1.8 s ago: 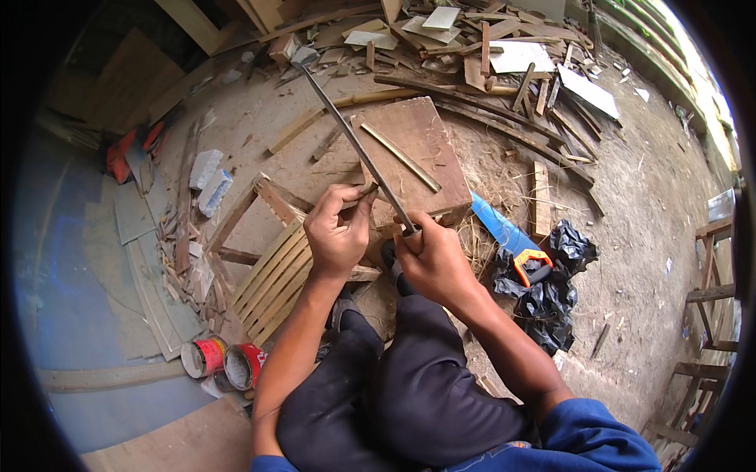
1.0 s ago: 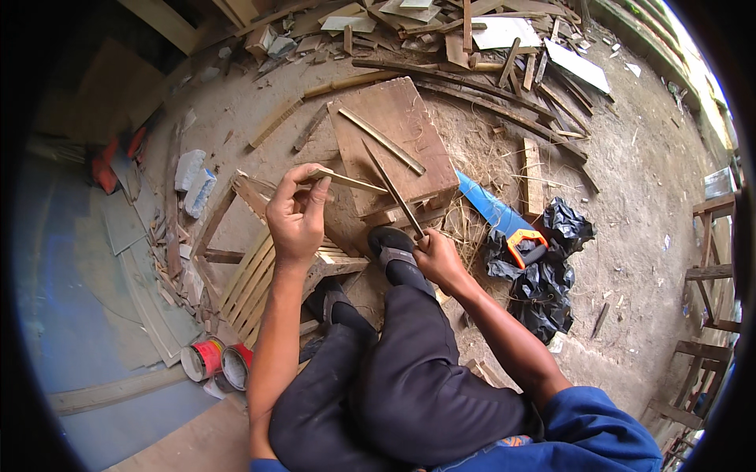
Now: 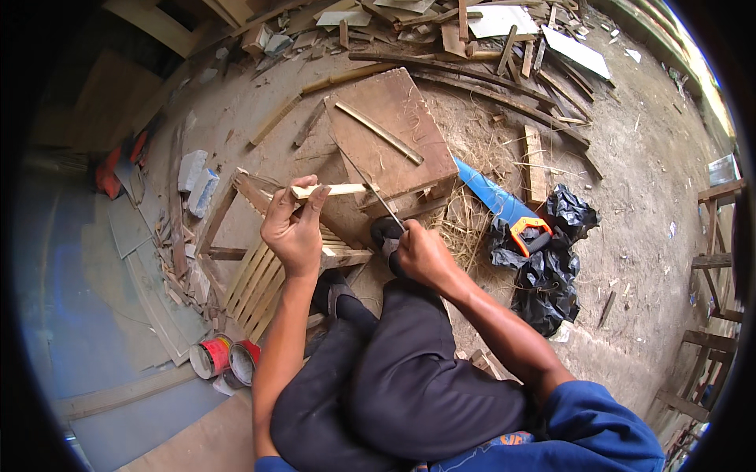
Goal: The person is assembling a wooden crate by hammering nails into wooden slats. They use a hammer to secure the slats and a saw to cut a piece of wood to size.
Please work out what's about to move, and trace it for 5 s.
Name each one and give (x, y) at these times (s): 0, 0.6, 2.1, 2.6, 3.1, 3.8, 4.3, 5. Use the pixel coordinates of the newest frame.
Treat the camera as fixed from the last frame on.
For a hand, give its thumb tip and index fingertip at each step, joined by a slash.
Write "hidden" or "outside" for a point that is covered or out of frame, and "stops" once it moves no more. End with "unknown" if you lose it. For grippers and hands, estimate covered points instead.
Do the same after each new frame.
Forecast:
machete with wooden handle: (373, 192) (381, 196) (236, 135) (282, 114) (326, 178) (372, 173) (416, 202) (506, 307)
pale bamboo slat: (333, 190) (336, 187) (378, 194) (340, 175) (346, 185) (351, 185) (348, 188) (270, 225)
left hand: (322, 187)/(311, 177) (318, 184)/(310, 177) (371, 186)/(355, 167) (319, 169)/(305, 163) (310, 181)/(294, 188) (319, 179)/(300, 190) (310, 183)/(293, 192) (192, 239)/(188, 223)
right hand: (400, 240)/(407, 236) (415, 245)/(419, 243) (385, 197)/(392, 187) (395, 205)/(400, 188) (384, 249)/(385, 224) (409, 253)/(412, 235) (432, 249)/(437, 236) (468, 289)/(483, 265)

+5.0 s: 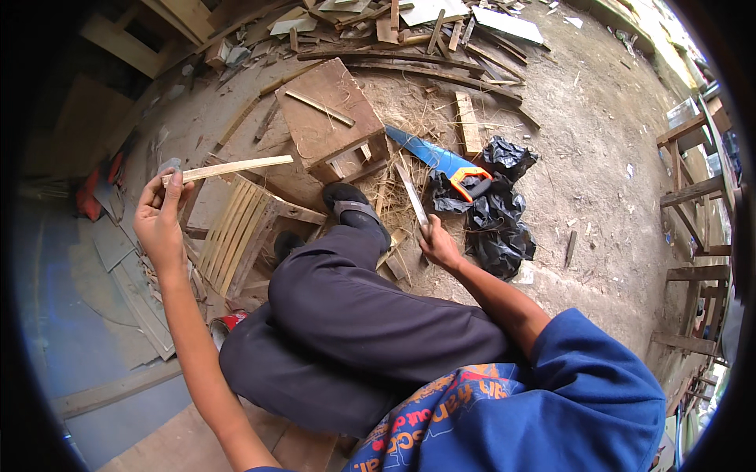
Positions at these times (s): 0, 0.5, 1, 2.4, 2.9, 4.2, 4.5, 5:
machete with wooden handle: (413, 198) (300, 198) stops
pale bamboo slat: (229, 168) (223, 220) (195, 243) (196, 215) (192, 220) (197, 216) (199, 215) (195, 221)
left hand: (174, 177)/(171, 171) (166, 214)/(165, 208) (154, 210)/(156, 215) (202, 274)/(205, 274) (202, 272)/(206, 273) (201, 275)/(206, 278) (202, 275)/(208, 274) (201, 273)/(210, 268)
right hand: (420, 239)/(431, 216) (423, 224)/(427, 216) (238, 197)/(244, 189) (246, 169)/(252, 171) (248, 168)/(251, 169) stops

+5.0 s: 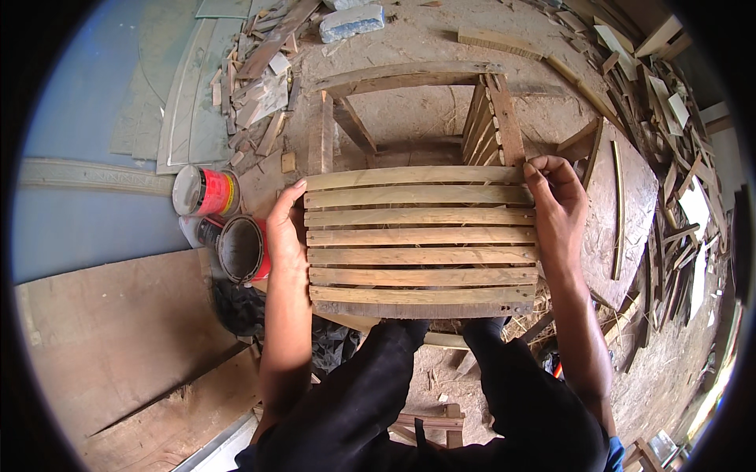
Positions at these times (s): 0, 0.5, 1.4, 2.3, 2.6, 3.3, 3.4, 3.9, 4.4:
small metal nail: hidden hidden hidden hidden hidden hidden hidden (604, 463) (629, 463)
left hand: (296, 180)/(314, 180) (290, 180)/(310, 177) (622, 450)/(630, 442) outside outside outside outside (595, 466)/(615, 450) (618, 471)/(634, 457)
right hand: (528, 167)/(528, 167) (527, 168)/(528, 169) (575, 321)/(568, 319) (545, 342)/(548, 340) (548, 343)/(550, 341) (561, 352)/(563, 351) (571, 357)/(573, 354) (599, 468)/(611, 467) (541, 371)/(544, 367)

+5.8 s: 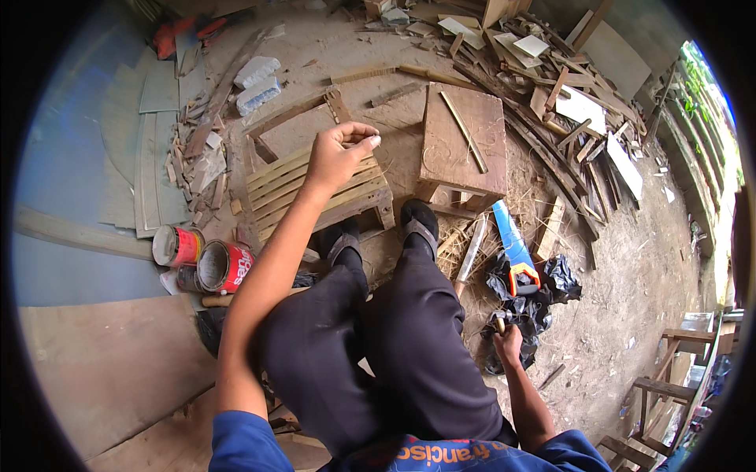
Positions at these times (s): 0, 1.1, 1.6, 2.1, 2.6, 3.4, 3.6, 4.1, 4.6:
claw hammer with wooden handle: (501, 327) (424, 149) (417, 154) (411, 156) (400, 136) (292, 152) stops
small metal nail: hidden (349, 130) (350, 130) (352, 129) (348, 126) (246, 179) stops
left hand: (377, 141)/(376, 134) (349, 132)/(348, 132) (351, 131)/(348, 131) (352, 131)/(349, 130) (350, 127)/(348, 127) (246, 181)/(244, 176) (251, 180)/(248, 176) stops
right hand: (497, 333)/(505, 331) (417, 160)/(419, 148) (408, 163)/(409, 152) (402, 167)/(403, 157) (396, 148)/(397, 134) (300, 160)/(305, 164) (301, 161)/(314, 166) (300, 161)/(315, 170) (301, 162)/(308, 169)

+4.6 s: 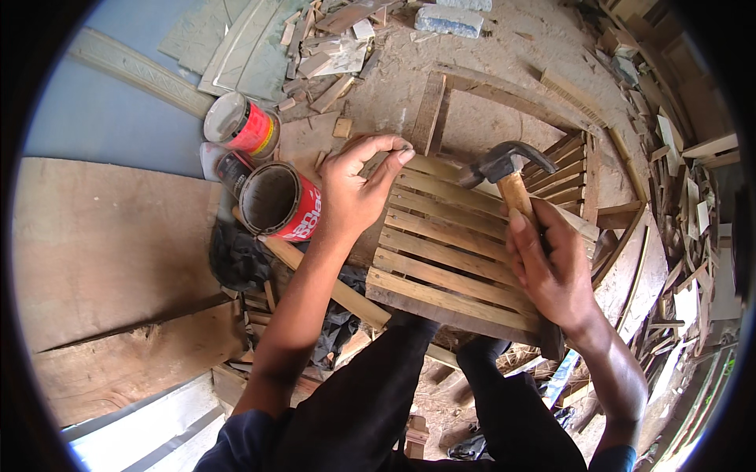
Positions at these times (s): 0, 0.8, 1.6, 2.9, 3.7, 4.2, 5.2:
claw hammer with wooden handle: (515, 192) (539, 137) (512, 152) (514, 143) (450, 146) (448, 150) (469, 173)
small metal nail: (408, 147) (394, 143) (399, 145) (412, 149) (412, 150) (414, 152) (426, 152)
left hand: (404, 154)/(401, 146) (393, 149)/(391, 144) (398, 153)/(394, 144) (408, 155)/(407, 146) (407, 157)/(405, 146) (410, 157)/(407, 145) (415, 159)/(419, 146)
right hand: (515, 217)/(505, 220) (522, 186)/(542, 156) (503, 195)/(521, 168) (506, 171)/(524, 160) (456, 176)/(467, 163) (455, 181)/(466, 170) (460, 238)/(483, 202)

